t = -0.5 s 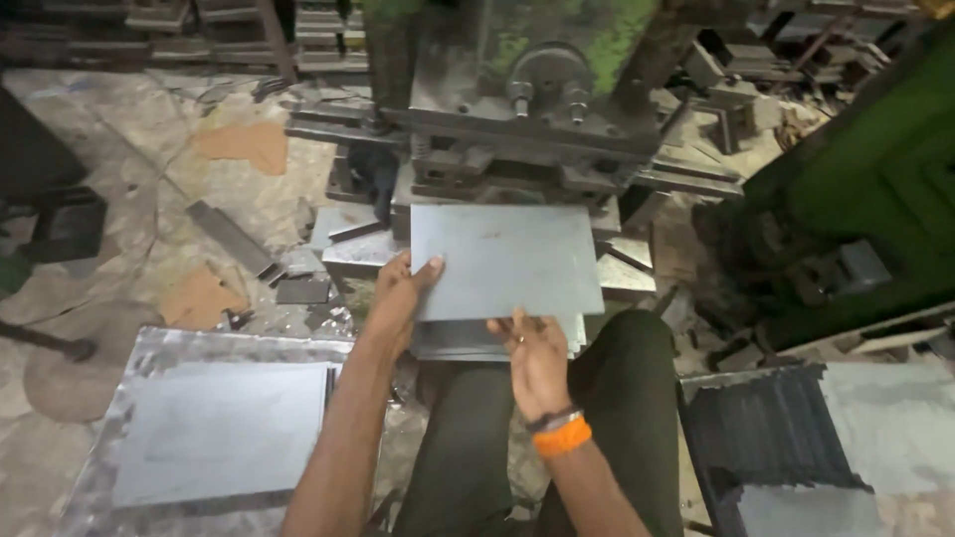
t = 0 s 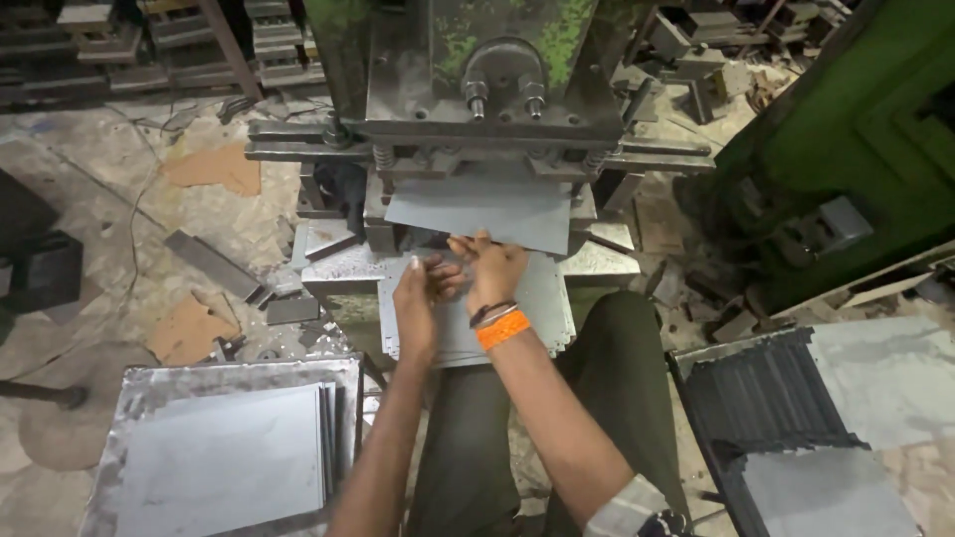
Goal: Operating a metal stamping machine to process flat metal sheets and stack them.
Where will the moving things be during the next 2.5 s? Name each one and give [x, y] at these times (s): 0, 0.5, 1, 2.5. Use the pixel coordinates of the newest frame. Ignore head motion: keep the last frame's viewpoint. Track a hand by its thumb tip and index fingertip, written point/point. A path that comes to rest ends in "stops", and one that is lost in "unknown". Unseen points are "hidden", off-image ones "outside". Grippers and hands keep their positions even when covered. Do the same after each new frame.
flat grey metal sheet: [480, 210] [483, 169] stops
left hand: [410, 259]/[437, 255] [385, 269]/[390, 252] [408, 266]/[404, 250] [428, 267]/[428, 254]
right hand: [487, 237]/[488, 242] [496, 178]/[472, 185] [496, 185]/[482, 190] [482, 192]/[478, 201]

